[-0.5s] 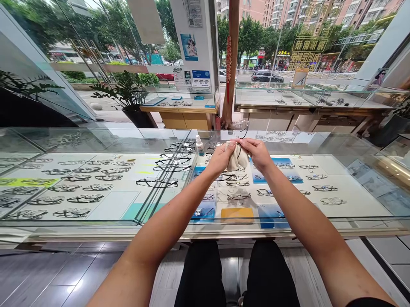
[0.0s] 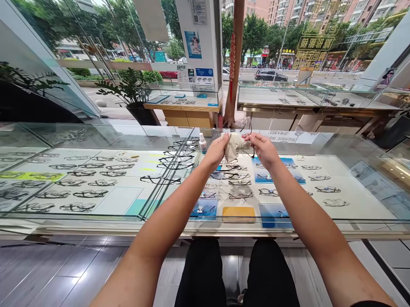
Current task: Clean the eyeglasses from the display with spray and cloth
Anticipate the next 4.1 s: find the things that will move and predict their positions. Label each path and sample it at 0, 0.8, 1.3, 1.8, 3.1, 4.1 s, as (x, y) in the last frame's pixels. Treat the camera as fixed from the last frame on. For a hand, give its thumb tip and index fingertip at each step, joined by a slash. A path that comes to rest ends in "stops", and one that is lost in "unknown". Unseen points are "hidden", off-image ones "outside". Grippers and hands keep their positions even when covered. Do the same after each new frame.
beige cleaning cloth: (236, 146) (231, 148) (231, 146) (230, 149) (228, 148) (231, 146)
thin dark-framed eyeglasses: (247, 139) (241, 147) (240, 147) (239, 151) stops
left hand: (232, 131)/(238, 140) (234, 136)/(236, 143) (241, 143)/(238, 141) (235, 133)/(234, 145) (233, 134)/(233, 145) (232, 131)/(232, 145)
right hand: (249, 137)/(246, 142) (240, 146)/(240, 151) (240, 147)/(240, 153) (235, 150)/(235, 157) (237, 149)/(236, 155) (233, 151)/(232, 157)

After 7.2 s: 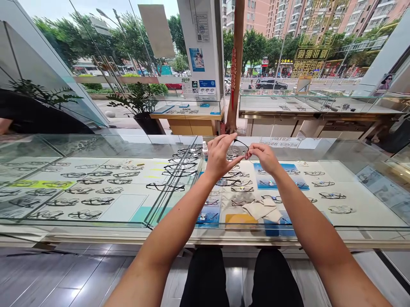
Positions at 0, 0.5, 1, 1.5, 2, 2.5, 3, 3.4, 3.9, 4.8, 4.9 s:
thin dark-framed eyeglasses: (240, 147) (243, 141) (235, 138) stops
left hand: (244, 155)/(237, 135) (241, 149)/(227, 132) (233, 142)/(217, 131) stops
right hand: (248, 151)/(250, 158) (252, 146)/(254, 136) (244, 147)/(254, 132) (247, 144)/(257, 132) stops

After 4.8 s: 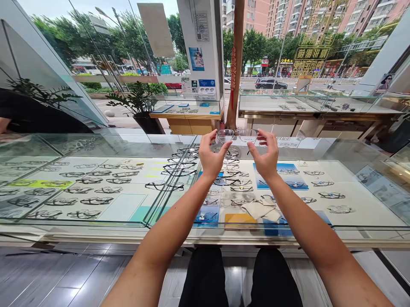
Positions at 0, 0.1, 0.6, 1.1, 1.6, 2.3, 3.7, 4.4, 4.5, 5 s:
thin dark-framed eyeglasses: (236, 136) (236, 136) (235, 135) (236, 137) (235, 137) (236, 138) (234, 139) (233, 140) (234, 140) (238, 147)
left hand: (232, 141)/(219, 130) (232, 141)/(218, 130) (232, 142)/(217, 129) (233, 143)/(216, 130) (233, 144)/(217, 130) (233, 144)/(217, 129) (234, 144)/(219, 130) (232, 144)/(218, 132) (232, 144)/(219, 132) (239, 151)/(231, 133)
right hand: (249, 143)/(255, 130) (248, 143)/(255, 130) (248, 144)/(255, 130) (256, 138)/(254, 131) (257, 135)/(253, 132) (257, 135)/(252, 133) (257, 136)/(252, 136) (255, 142)/(253, 143) (255, 142)/(253, 143) (245, 145)/(245, 149)

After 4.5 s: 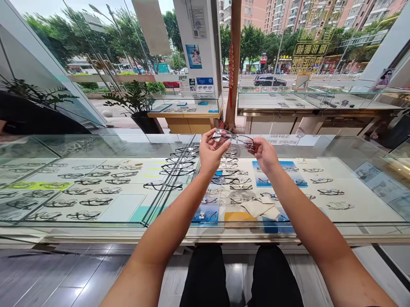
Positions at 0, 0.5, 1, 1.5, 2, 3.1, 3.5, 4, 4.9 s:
thin dark-framed eyeglasses: (232, 139) (237, 146) (235, 145) (221, 148) (198, 163) (174, 182) stops
left hand: (230, 143)/(216, 130) (237, 150)/(229, 132) (239, 151)/(229, 132) (235, 153)/(234, 158) (205, 166)/(203, 170) (173, 177)/(177, 178) (174, 178)/(177, 178) (173, 180)/(177, 179) (177, 171)/(181, 171)
right hand: (253, 140)/(251, 141) (243, 144)/(244, 148) (241, 146)/(242, 150) (234, 155)/(231, 157) (237, 157)/(245, 166) (236, 159)/(251, 166) stops

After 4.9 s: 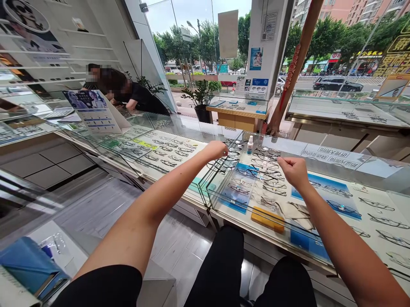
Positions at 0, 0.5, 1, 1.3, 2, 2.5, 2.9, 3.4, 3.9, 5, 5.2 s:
black-framed eyeglasses: (231, 154) (232, 155) (246, 144) (278, 136) (284, 150) (283, 148) (283, 150) (282, 149) (286, 149) (276, 146) (271, 136)
left hand: (224, 155)/(226, 156) (223, 157)/(225, 159) (244, 145)/(243, 144) (279, 137)/(274, 138) (285, 152)/(279, 154) (285, 149)/(278, 151) (285, 149)/(279, 152) (284, 149)/(278, 153) (288, 152)/(281, 155) (279, 140)/(272, 144) (275, 138)/(269, 141)
right hand: (278, 159)/(292, 169) (278, 159)/(292, 169) (279, 157)/(293, 167) (289, 147)/(293, 156) (284, 148)/(285, 154) (284, 149)/(285, 153) (285, 149)/(285, 153) (300, 145)/(310, 139) (291, 152)/(304, 137) (293, 154)/(291, 148) (291, 151)/(289, 155)

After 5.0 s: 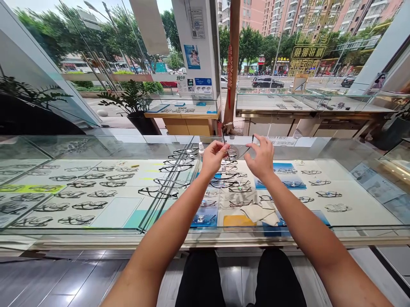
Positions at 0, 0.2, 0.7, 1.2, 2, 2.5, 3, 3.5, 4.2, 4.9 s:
black-framed eyeglasses: (229, 149) (222, 141) (235, 149) (238, 152) (246, 147) (247, 146) (242, 150) (235, 153) (247, 146) (248, 146)
small white spray bottle: (201, 151) (201, 151) (201, 151) (201, 151) (201, 151) (219, 144) (222, 152) (224, 152) (225, 156) (202, 146)
left hand: (230, 144)/(225, 148) (226, 142)/(221, 146) (238, 153)/(234, 155) (236, 151)/(235, 154) (205, 155)/(204, 149) (223, 141)/(224, 137) (223, 139)/(226, 154) (226, 141)/(226, 154) (236, 150)/(229, 159) (207, 147)/(206, 147)
right hand: (247, 153)/(244, 148) (245, 151)/(245, 155) (230, 160)/(230, 152) (234, 157)/(232, 155) (242, 149)/(239, 153) (243, 146)/(239, 151) (238, 151)/(233, 159) (234, 155)/(230, 163) (243, 145)/(238, 153) (244, 144)/(239, 151)

